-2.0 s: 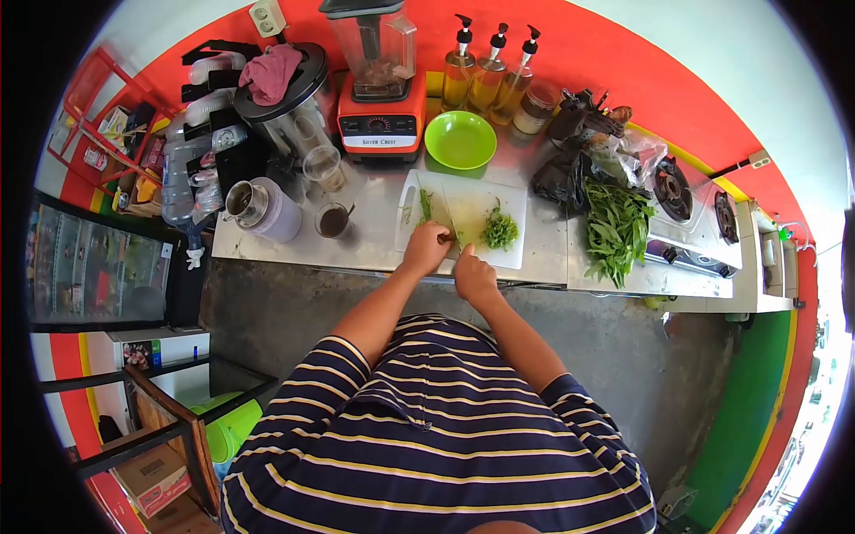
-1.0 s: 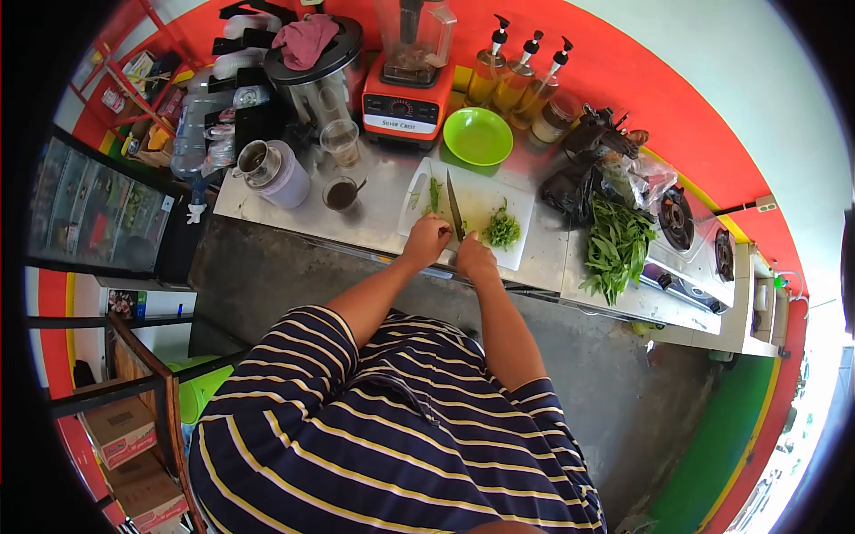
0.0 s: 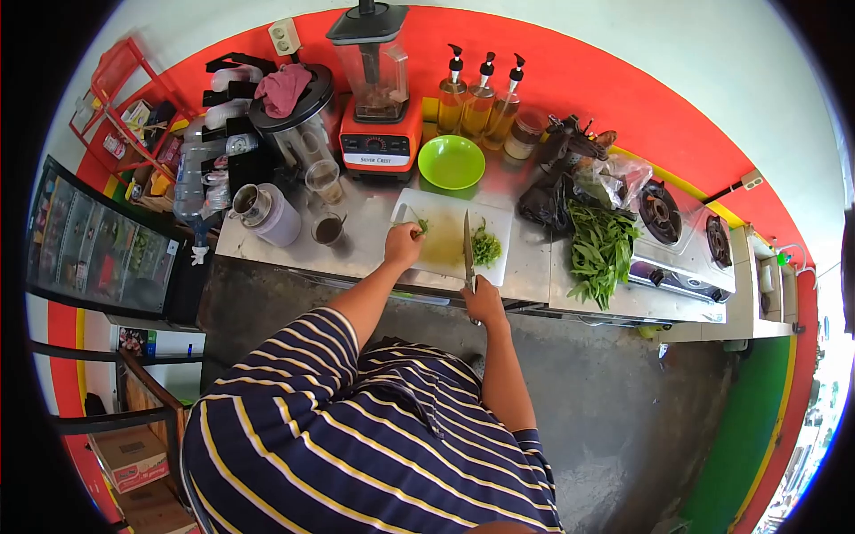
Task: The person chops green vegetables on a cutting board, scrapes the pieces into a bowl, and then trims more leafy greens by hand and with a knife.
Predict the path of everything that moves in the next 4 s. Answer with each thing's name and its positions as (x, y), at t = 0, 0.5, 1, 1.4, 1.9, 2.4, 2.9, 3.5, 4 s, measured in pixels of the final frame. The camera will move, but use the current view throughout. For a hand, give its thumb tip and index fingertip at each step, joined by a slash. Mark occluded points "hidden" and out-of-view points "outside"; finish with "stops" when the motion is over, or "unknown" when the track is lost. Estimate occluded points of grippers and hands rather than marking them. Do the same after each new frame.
kitchen knife: (469, 259) (453, 251) (458, 257) (443, 252) (441, 253) (436, 250) (436, 243) (435, 253) (431, 249)
small bunch of green leaves: (421, 227) (395, 234) stops
left hand: (425, 234)/(419, 228) (392, 236)/(386, 218) (431, 254)/(436, 253) (429, 256)/(434, 253) stops
right hand: (463, 286)/(476, 283) (447, 280)/(456, 281) (460, 282)/(468, 282) (439, 279)/(452, 279) (434, 280)/(449, 282) (430, 272)/(446, 274) (439, 274)/(447, 268) (437, 285)/(445, 277) (437, 283)/(445, 276)

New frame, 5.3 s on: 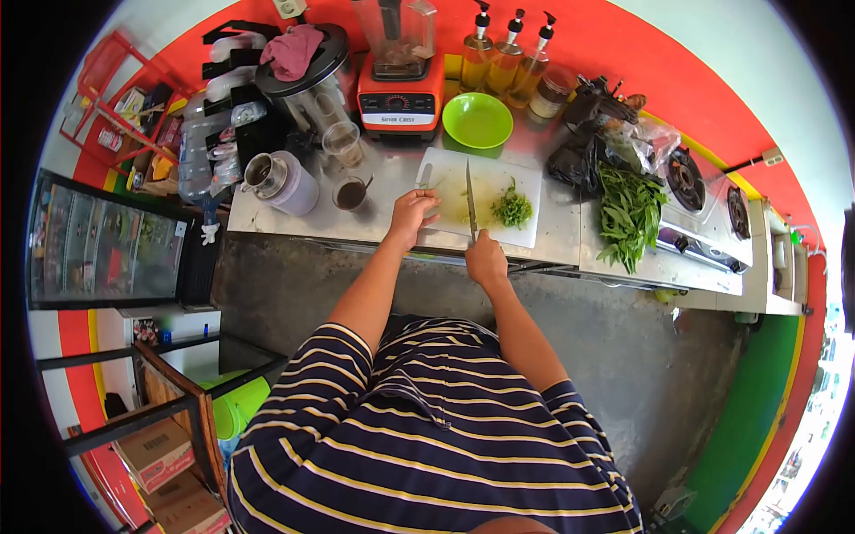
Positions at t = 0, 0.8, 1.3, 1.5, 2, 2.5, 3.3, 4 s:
kitchen knife: (472, 211) (470, 217) (457, 223) (451, 226) (477, 224) (470, 220) (473, 221) (496, 213)
left hand: (431, 195)/(436, 191) (445, 199)/(444, 194) (427, 208)/(426, 195) (433, 209)/(432, 198) (460, 212)/(460, 210) (462, 217)/(460, 214) (438, 205)/(439, 191) (430, 204)/(427, 185)
right hand: (471, 248)/(483, 239) (470, 253)/(479, 246) (463, 261)/(473, 249) (458, 263)/(468, 250) (477, 259)/(488, 256) (468, 260)/(479, 250) (476, 252)/(487, 246) (492, 243)/(503, 239)

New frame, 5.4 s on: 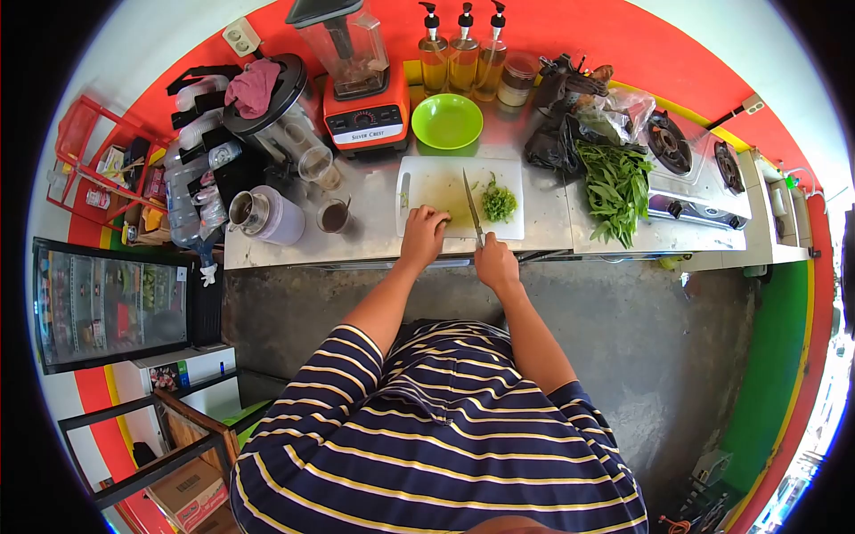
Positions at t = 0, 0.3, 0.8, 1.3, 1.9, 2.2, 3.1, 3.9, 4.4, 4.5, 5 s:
kitchen knife: (474, 214) (475, 219) (471, 211) (465, 210) (461, 205) (460, 203) (459, 223) (455, 209) stops
left hand: (443, 221)/(447, 215) (434, 231)/(443, 217) (430, 237)/(445, 218) stops
right hand: (478, 245)/(489, 240) (481, 251)/(491, 246) (472, 241)/(484, 236) (465, 246)/(476, 239) (467, 243)/(477, 227) (463, 240)/(475, 229) (467, 259)/(476, 251) (461, 246)/(472, 235) (457, 238)/(470, 231) stops

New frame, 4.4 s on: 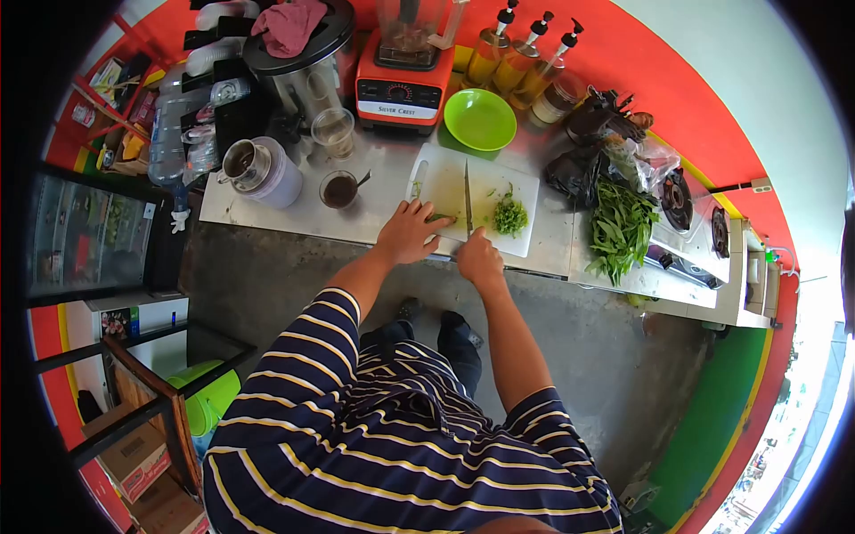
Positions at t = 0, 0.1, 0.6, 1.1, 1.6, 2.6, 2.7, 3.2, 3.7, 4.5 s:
right hand: (465, 243)/(479, 238) (469, 245)/(481, 242) (464, 244)/(479, 236) (460, 251)/(473, 242) (459, 254)/(470, 246) (467, 248)/(474, 242) (466, 247)/(473, 241) (462, 254)/(472, 246) (458, 254)/(466, 248) (454, 252)/(463, 246)

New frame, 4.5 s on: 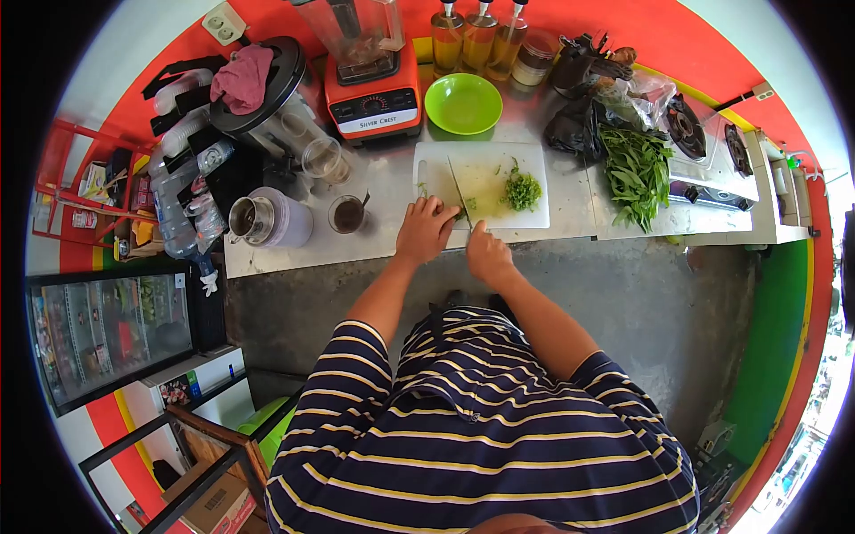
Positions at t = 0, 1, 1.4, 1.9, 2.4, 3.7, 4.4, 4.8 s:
kitchen knife: (462, 203) (487, 198) (487, 189) (463, 200) (461, 202) (463, 202) (472, 202) (471, 196)
right hand: (476, 242)/(483, 233) (495, 234)/(503, 226) (495, 221)/(505, 212) (476, 236)/(485, 227) (475, 241)/(482, 228) (474, 236)/(484, 226) (485, 240)/(492, 231) (483, 231)/(491, 222)

